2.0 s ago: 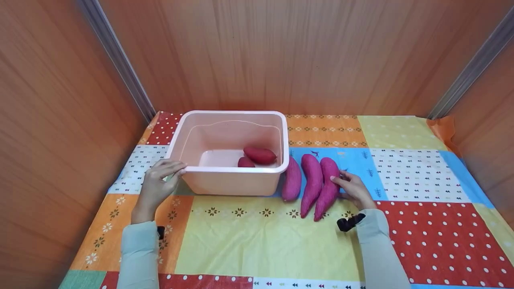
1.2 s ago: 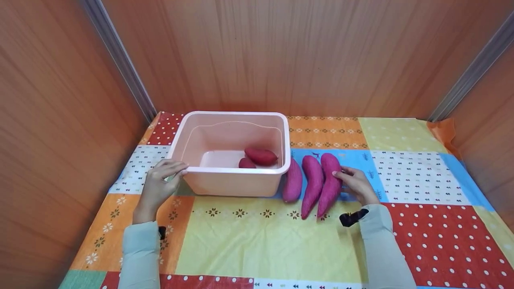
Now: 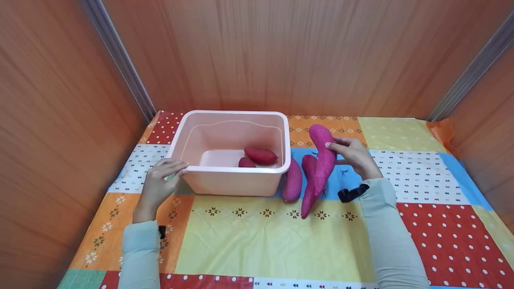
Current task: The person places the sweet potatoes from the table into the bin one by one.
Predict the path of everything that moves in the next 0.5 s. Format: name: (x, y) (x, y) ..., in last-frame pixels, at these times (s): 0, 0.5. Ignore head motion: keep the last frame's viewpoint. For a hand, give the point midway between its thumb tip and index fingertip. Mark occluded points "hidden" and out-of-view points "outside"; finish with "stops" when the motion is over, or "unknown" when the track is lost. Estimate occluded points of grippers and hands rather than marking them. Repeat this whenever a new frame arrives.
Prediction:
long curved purple sweet potato: (325, 157) (319, 147)
right hand: (324, 141) (317, 130)

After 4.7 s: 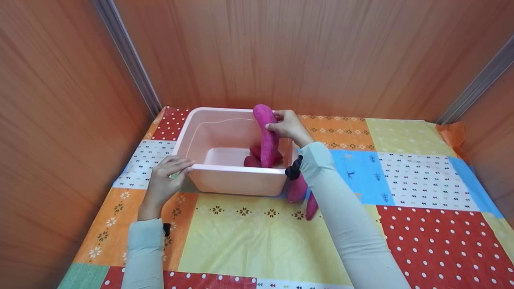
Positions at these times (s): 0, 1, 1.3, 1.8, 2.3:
long curved purple sweet potato: (268, 135) (251, 142) stops
right hand: (264, 121) (259, 128) (262, 129) (267, 128) (277, 125)

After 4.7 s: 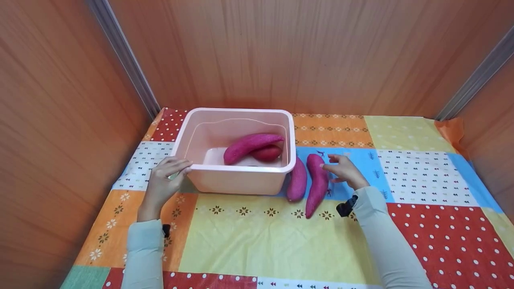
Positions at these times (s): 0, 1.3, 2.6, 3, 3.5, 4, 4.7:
long tapered purple sweet potato: (319, 184) (319, 184) (319, 184) (321, 182) (322, 178) (323, 172) (324, 161)
right hand: (321, 161) (319, 171) (319, 171) (321, 171) (323, 167) (324, 161) (325, 149)

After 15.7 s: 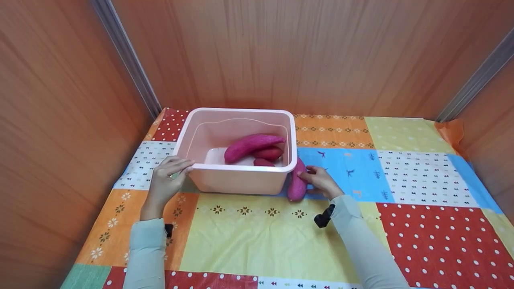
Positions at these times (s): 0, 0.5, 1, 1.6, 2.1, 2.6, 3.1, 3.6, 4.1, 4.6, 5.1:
bulbous purple sweet potato: (299, 177) (299, 178) (299, 178) (300, 177) (300, 177) (302, 172) (305, 162) (308, 153) (312, 146) (312, 138) (312, 131)
right hand: (299, 170) (298, 170) (298, 171) (298, 171) (299, 171) (302, 166) (304, 158) (308, 152) (312, 144) (314, 137) (313, 129)

